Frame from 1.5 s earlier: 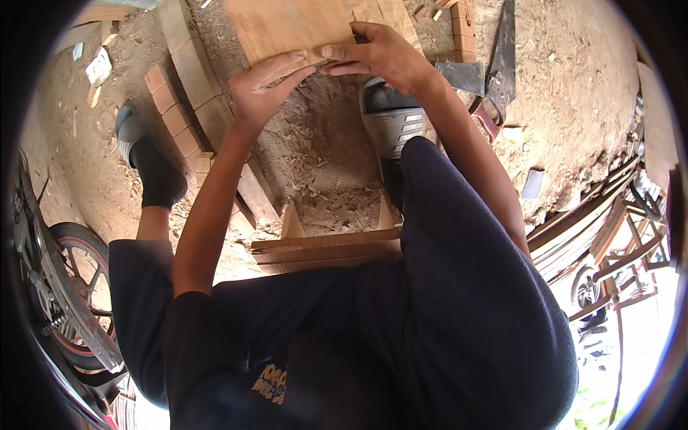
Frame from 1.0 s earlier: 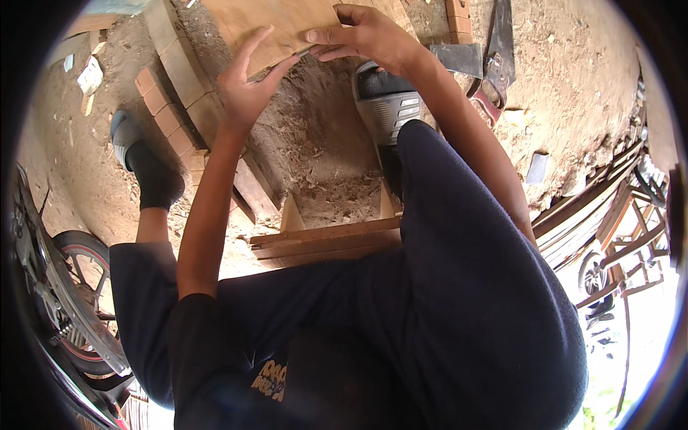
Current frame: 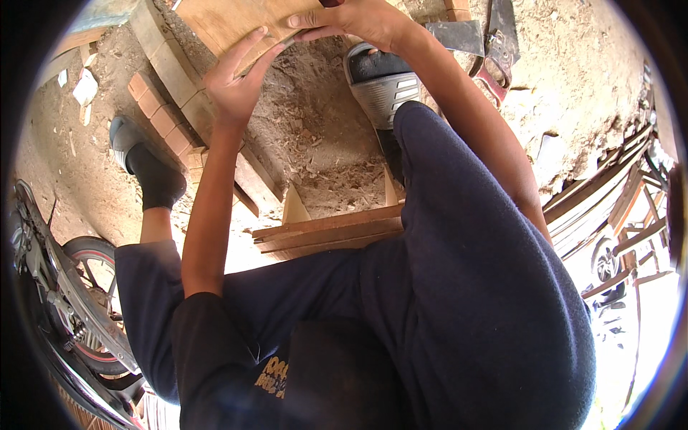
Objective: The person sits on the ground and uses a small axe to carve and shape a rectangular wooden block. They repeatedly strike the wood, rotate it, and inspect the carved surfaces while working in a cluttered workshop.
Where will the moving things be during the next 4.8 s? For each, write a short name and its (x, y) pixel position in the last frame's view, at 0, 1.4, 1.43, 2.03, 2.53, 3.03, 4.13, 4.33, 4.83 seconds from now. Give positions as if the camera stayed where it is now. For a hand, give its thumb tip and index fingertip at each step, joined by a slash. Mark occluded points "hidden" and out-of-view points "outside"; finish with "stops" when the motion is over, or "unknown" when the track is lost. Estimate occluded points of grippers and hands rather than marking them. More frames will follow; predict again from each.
square light wooden board: (245, 19) (265, 16) (266, 13) (267, 9) outside outside outside outside outside
small axe with wooden handle: (451, 43) (447, 63) (446, 59) (470, 52) hidden (342, 45) (329, 23) (325, 55) (333, 49)
left hand: (276, 47)/(261, 28) (254, 1)/(239, 3) outside outside/(239, 4) (264, 5)/(239, 22) outside/(236, 6) outside outside outside
right hand: (290, 17)/(290, 18) (439, 57)/(447, 51) (441, 65)/(452, 59) (459, 64)/(464, 68) (593, 22)/(585, 49) (328, 81)/(356, 63) (305, 78)/(339, 68) (315, 82)/(344, 72) (312, 77)/(345, 72)

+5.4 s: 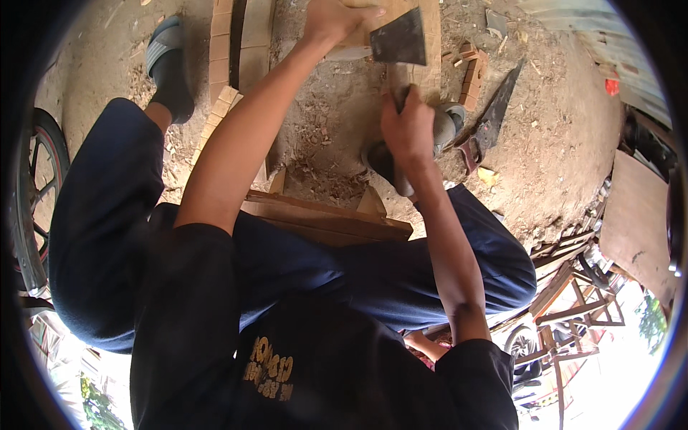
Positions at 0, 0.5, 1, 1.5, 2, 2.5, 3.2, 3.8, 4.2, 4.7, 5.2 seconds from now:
square light wooden board: (365, 15) (365, 12) (363, 10) (355, 7) (358, 11) (354, 5) (363, 4) (366, 6) stops
small axe with wooden handle: (400, 77) (393, 82) (442, 127) stops
short grey-brown wooden block: (346, 53) (346, 53) (346, 53) (346, 53) (351, 40) (351, 35) (355, 36) (356, 40) (355, 43) (355, 50) (353, 49)
left hand: (377, 9)/(359, 1) (381, 10)/(360, 7) outside/(341, 1) outside outside outside outside outside outside outside outside
right hand: (384, 91)/(399, 89) (379, 100)/(392, 105) (433, 118)/(429, 127) (426, 96)/(451, 96) (319, 41)/(367, 34) (321, 43)/(361, 40) (322, 46)/(362, 41) (322, 47)/(363, 43) (321, 49)/(363, 42) (324, 54)/(365, 45) (418, 129)/(449, 128)

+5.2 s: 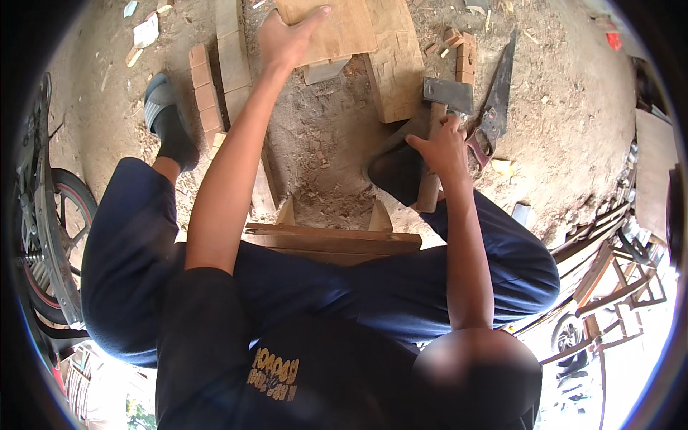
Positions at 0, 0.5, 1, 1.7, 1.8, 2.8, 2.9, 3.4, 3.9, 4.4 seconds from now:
small axe with wooden handle: (439, 123) (445, 111) (363, 89) (374, 87) (362, 85) (388, 88) (379, 90) (371, 88) (367, 65) (347, 51)
left hand: (326, 11)/(304, 15) (330, 11)/(308, 18) (331, 13)/(308, 19) (334, 13)/(312, 23) (333, 14)/(311, 25) (329, 16)/(308, 27) (328, 16)/(310, 23) (342, 73)/(306, 22) (331, 56)/(315, 24) (337, 64)/(322, 32)
right hand: (414, 134)/(449, 126) (437, 106)/(435, 115) (356, 111)/(376, 94) (358, 108)/(375, 96) (356, 109)/(372, 97) (377, 109)/(390, 102) (370, 108)/(383, 103) (367, 110)/(382, 100) (374, 80)/(388, 74) (379, 63)/(392, 59)

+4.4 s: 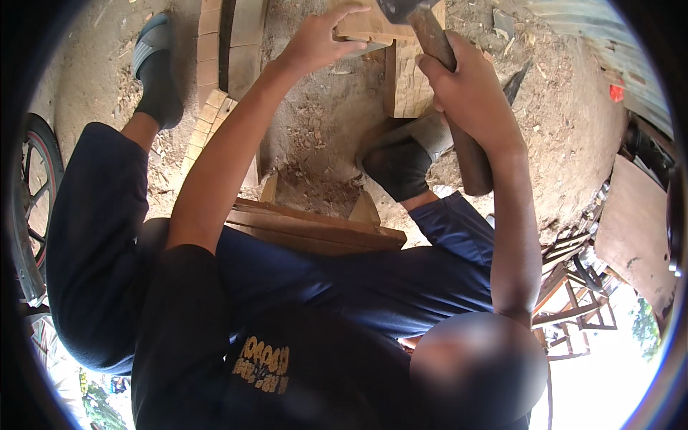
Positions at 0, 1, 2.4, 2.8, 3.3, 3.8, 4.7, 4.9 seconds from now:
square light wooden board: (371, 18) outside (411, 6) (402, 4) (385, 10) (369, 10) (375, 7) (366, 16)
small axe with wooden handle: (435, 48) (441, 79) (424, 98) stops
short grey-brown wooden block: (361, 45) (355, 31) (403, 19) (387, 29) (350, 41) (349, 37) (355, 37) (349, 57)
left hand: (364, 47)/(357, 10) (364, 19)/outside (424, 49)/(386, 8) (406, 58)/(381, 25) (373, 52)/(352, 12) (367, 52)/(355, 9) (379, 57)/(363, 26) (364, 61)/(354, 40)
right hand: (424, 62)/(432, 61) (443, 74)/(436, 84) outside/(396, 0) outside/(418, 6) outside/(417, 9) outside/(384, 7) outside/(384, 3) (377, 3)/(382, 9)

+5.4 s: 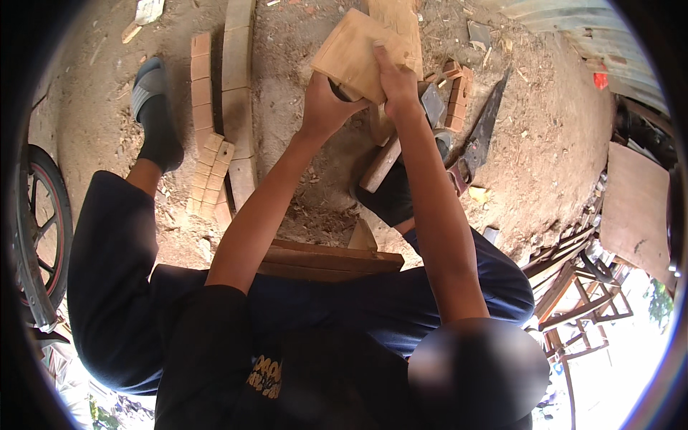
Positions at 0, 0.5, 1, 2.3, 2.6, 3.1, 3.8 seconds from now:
square light wooden board: (361, 56) (358, 56) (365, 60) (352, 67) (346, 68) (346, 66) (350, 71)
small axe with wooden handle: (400, 140) (400, 140) (400, 140) (451, 132) (406, 136) (383, 133) (391, 156)
short grey-brown wooden block: (345, 92) (341, 93) (338, 105) stops
left hand: (375, 99)/(341, 57) (370, 99)/(341, 60) (330, 74)/(310, 46) (345, 66)/(325, 59) (342, 66)/(330, 58) (340, 66)/(323, 60) (343, 72)/(326, 64)
right hand: (375, 44)/(377, 59) (370, 43)/(377, 57) (372, 51)/(376, 61) (441, 137)/(433, 137) (396, 167)/(408, 141) (372, 162)/(396, 114) (367, 170)/(408, 135)

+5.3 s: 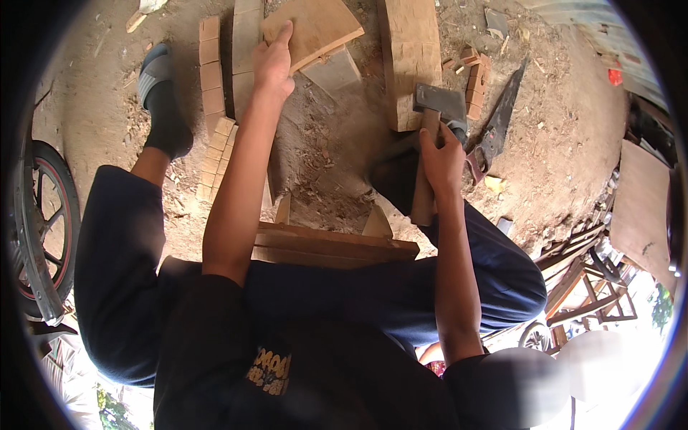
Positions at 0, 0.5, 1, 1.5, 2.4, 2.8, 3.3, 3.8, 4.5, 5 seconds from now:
square light wooden board: (312, 30) (304, 37) (259, 34) (274, 17) (248, 22) (237, 20) (232, 23) (224, 45) (377, 98) (363, 87)
short grey-brown wooden block: (332, 71) (315, 65) (312, 160) (311, 163) (320, 174) stops
left hand: (288, 22)/(286, 30) (280, 21)/(300, 42) outside/(240, 17) (216, 1)/(228, 14) (210, 16)/(235, 11) (224, 13)/(246, 27) (227, 13)/(238, 29) (236, 17)/(263, 15) (366, 60)/(335, 55) (360, 65)/(332, 75)
right hand: (421, 131)/(440, 118) (304, 95)/(333, 64) (301, 159)/(314, 148) (289, 147)/(296, 123) (304, 150)/(306, 139) (306, 162)/(311, 143) (315, 149)/(316, 142) (339, 93)/(287, 133) (415, 89)/(401, 84) (423, 144)/(443, 143)

